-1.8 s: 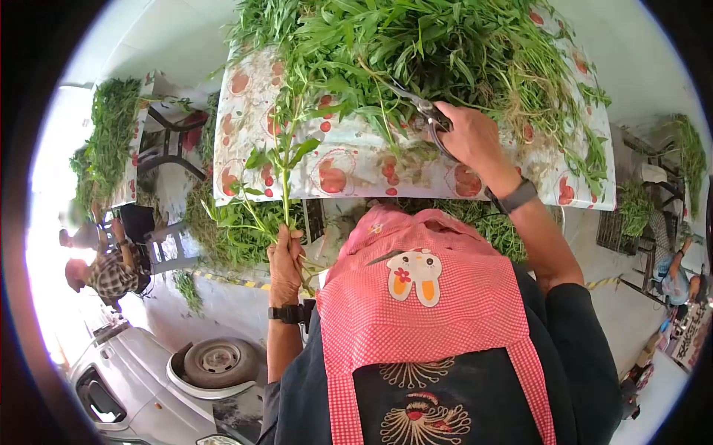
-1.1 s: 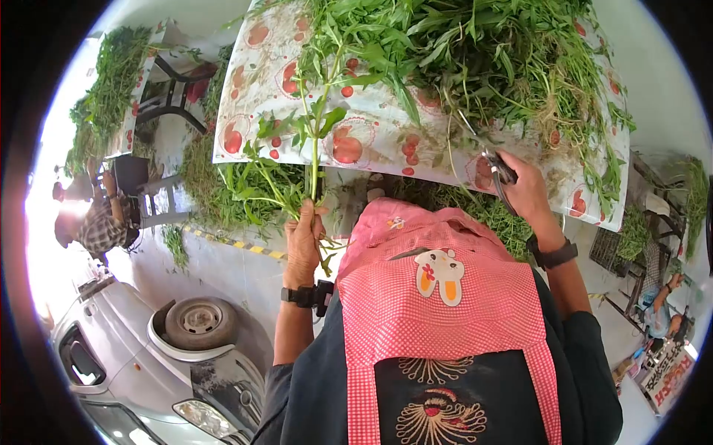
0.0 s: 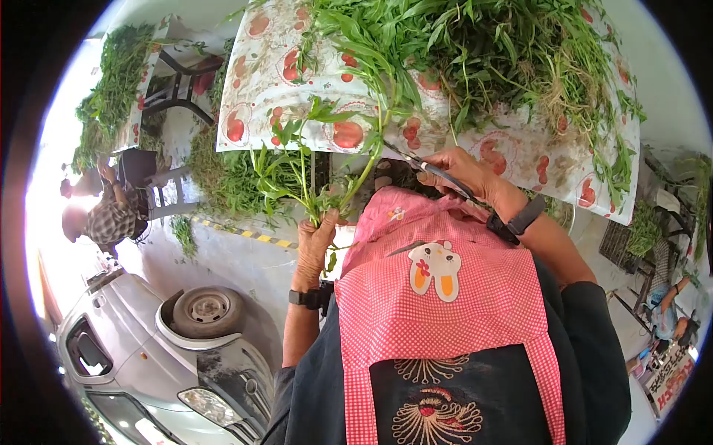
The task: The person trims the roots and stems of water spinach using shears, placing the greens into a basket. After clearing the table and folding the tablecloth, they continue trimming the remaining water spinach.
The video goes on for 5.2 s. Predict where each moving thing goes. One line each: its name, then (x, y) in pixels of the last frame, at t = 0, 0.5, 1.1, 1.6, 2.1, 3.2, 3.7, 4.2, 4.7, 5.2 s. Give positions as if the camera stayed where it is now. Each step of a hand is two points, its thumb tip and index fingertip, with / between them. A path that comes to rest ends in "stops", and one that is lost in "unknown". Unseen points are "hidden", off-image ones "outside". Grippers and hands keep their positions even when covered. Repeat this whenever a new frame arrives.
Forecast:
metal shears with dark handles: (423, 166) (432, 149) (420, 147) (406, 145) (399, 159) (466, 172) (444, 162) (435, 154) (406, 154) (455, 170)
bunch of water spinach: (321, 178) (292, 171) (304, 160) (287, 174) (281, 178) (326, 82) (326, 79) (328, 68) (311, 96) (348, 91)
left hand: (334, 211)/(342, 222) (289, 193)/(311, 197) (314, 179)/(327, 176) (290, 202)/(305, 212) (284, 216)/(297, 223) (343, 94)/(342, 110) (344, 96)/(344, 104) (347, 87)/(343, 93) (330, 114)/(334, 119) (374, 115)/(349, 122)
right hand: (418, 178)/(413, 170) (432, 167)/(428, 155) (414, 162)/(410, 140) (402, 163)/(397, 134) (410, 189)/(407, 152) (458, 193)/(466, 165) (435, 180)/(443, 153) (430, 173)/(436, 145) (416, 170)/(417, 162) (449, 191)/(457, 166)

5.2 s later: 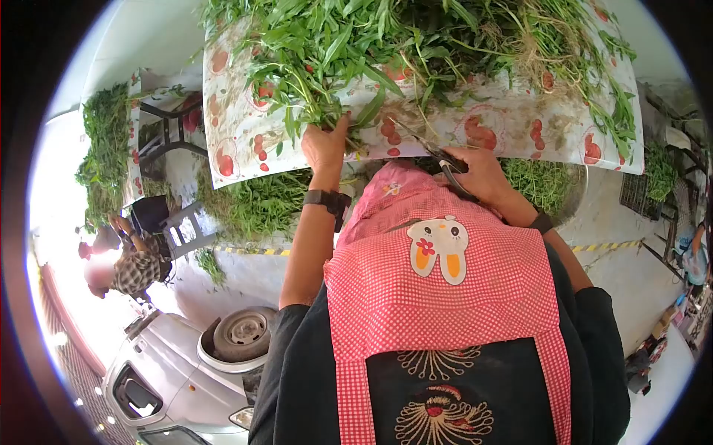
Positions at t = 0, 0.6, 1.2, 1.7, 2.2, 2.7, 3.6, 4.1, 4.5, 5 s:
metal shears with dark handles: (439, 157) (483, 155) (466, 129) (466, 134) (466, 198) (546, 136) stops
bunch of water spinach: (315, 102) (251, 129) (291, 117) (323, 125) (301, 116) (302, 113) (295, 113) (338, 97) (272, 151) (206, 200)
water spinach stalk: hidden hidden hidden hidden hidden hidden (466, 81) (372, 146) (323, 207) (299, 252)
left hand: (347, 119)/(326, 131) (266, 139)/(275, 140) (310, 117)/(318, 126) (347, 135)/(348, 141) (317, 122)/(325, 129) (321, 119)/(327, 131) (325, 124)/(330, 132) (364, 104)/(380, 111) (289, 187)/(304, 181) (231, 274)/(247, 262)
right hand: (438, 179)/(441, 151) (484, 180)/(487, 151) (476, 147)/(477, 126) (473, 152)/(477, 128) (490, 205)/(480, 194) (563, 159)/(564, 133) (520, 106)/(523, 103) (401, 189)/(397, 179) (387, 202)/(371, 196) (372, 209)/(356, 206)

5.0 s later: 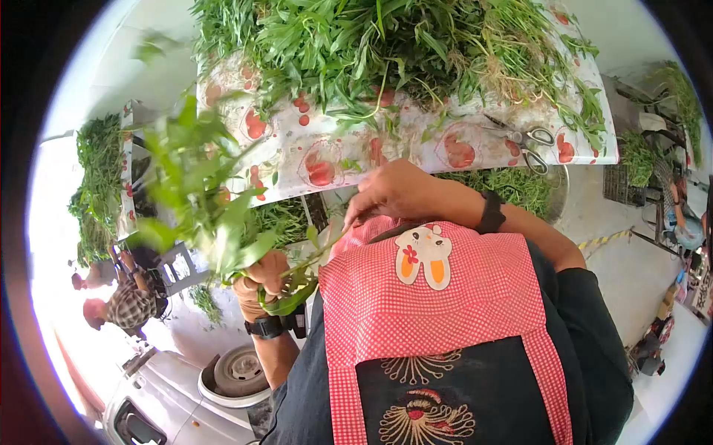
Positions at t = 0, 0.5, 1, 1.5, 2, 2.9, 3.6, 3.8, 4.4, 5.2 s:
metal shears with dark handles: (519, 138) (519, 138) (519, 138) (519, 138) (519, 138) (519, 138) (512, 132) (518, 137) (520, 141) (455, 170)
bunch of water spinach: (217, 217) (268, 160) (293, 142) (298, 143) (310, 137) (308, 150) (305, 146) (311, 143) (324, 137) (340, 132)
water spinach stalk: (306, 263) (327, 163) (355, 153) (367, 155) (378, 127) (355, 148) (376, 156) (382, 149) (400, 140) (398, 127)
left hand: (243, 286)/(257, 275) (289, 159)/(297, 149) (319, 142)/(325, 138) (323, 143)/(330, 137) (328, 146)/(339, 139) (335, 146)/(347, 143) (330, 146)/(337, 146) (340, 145)/(345, 146) (362, 136)/(371, 139) (375, 127)/(383, 130)
right hand: (369, 221)/(355, 219) (401, 172)/(398, 166) (418, 156)/(410, 161) (425, 170)/(422, 162) (424, 157)/(419, 156) (418, 172)/(412, 165) (504, 136)/(505, 112) (523, 148)/(525, 122) (537, 162)/(532, 134) (465, 171)/(452, 187)

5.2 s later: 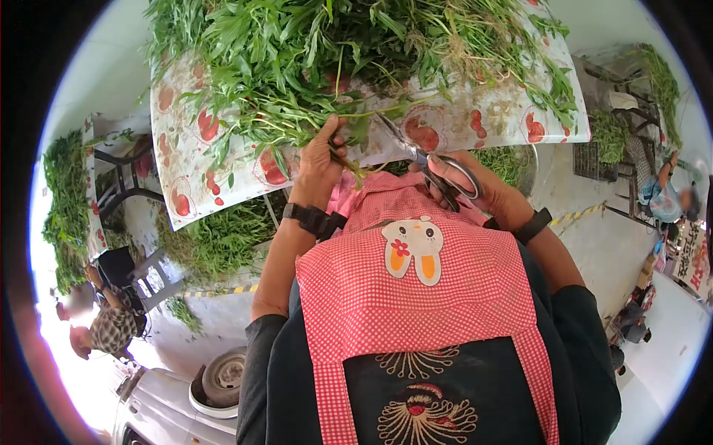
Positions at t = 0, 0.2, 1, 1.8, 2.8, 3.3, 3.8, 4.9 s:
metal shears with dark handles: (420, 156) (407, 156) (405, 173) (444, 184) (466, 164) (474, 126) (475, 116) (475, 116)
bunch of water spinach: (295, 125) (295, 125) (276, 136) (242, 193) (313, 169) (259, 179) (264, 173) hidden
left hand: (332, 116)/(341, 119) (334, 117)/(340, 121) (302, 133)/(317, 135) (273, 208)/(274, 210) (328, 204)/(319, 194) (261, 181)/(271, 191) (269, 179)/(279, 191) unknown
right hand: (431, 156)/(418, 174) (415, 149)/(404, 172) (413, 179)/(413, 191) (448, 200)/(447, 182) (461, 178)/(464, 147) (489, 144)/(488, 124) (527, 97)/(530, 85) unknown

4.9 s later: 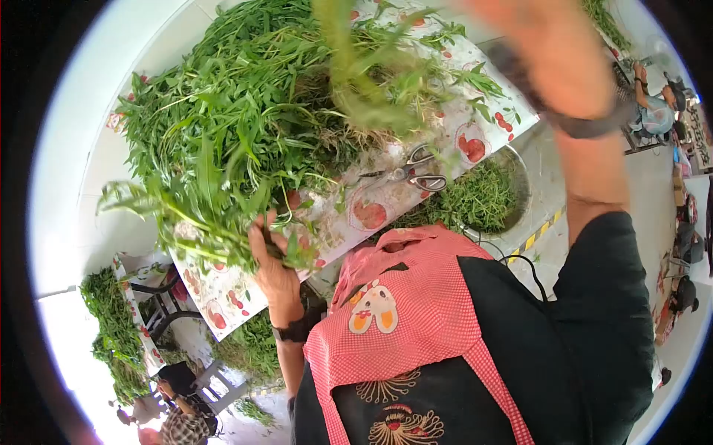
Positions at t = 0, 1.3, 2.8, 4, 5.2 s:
metal shears with dark handles: (403, 174) (403, 174) (409, 172) (415, 167) (373, 214)
bunch of water spinach: hidden (254, 245) (264, 264) (264, 255) (283, 253)
water spinach stalk: hidden (286, 220) (311, 222) (304, 212) (320, 228)

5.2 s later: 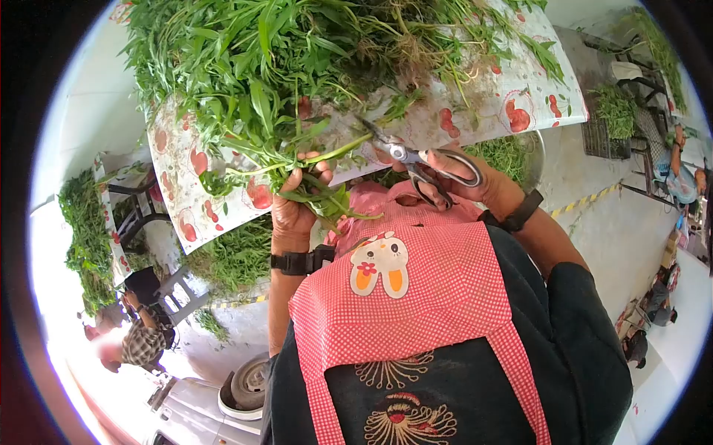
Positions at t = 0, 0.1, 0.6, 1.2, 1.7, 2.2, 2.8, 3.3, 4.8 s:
metal shears with dark handles: (405, 155) (404, 164) (402, 167) (411, 190) (519, 93) stops
bunch of water spinach: (278, 172) (279, 176) (286, 182) (219, 201) (223, 189) (222, 191) (222, 186) (220, 187) (267, 158)
water spinach stalk: (334, 152) (331, 162) (338, 173) hidden hidden hidden hidden hidden hidden
water spinach stalk: hidden hidden hidden hidden hidden (449, 65) (450, 68) (458, 80) (303, 143)
left hand: (296, 172)/(304, 157) (295, 177)/(303, 161) (302, 189)/(310, 175) (231, 198)/(241, 191) (243, 181)/(254, 189) (246, 181)/(255, 189) (244, 181)/(255, 190) (246, 181)/(254, 191) (289, 146)/(298, 133)
right hand: (431, 149)/(403, 176) (426, 161)/(406, 184) (415, 167)/(400, 183) (431, 210)/(414, 180) (517, 113)/(527, 97) (417, 144)/(407, 120) (462, 99)/(472, 91) (495, 121)/(495, 119) (349, 151)/(346, 140)

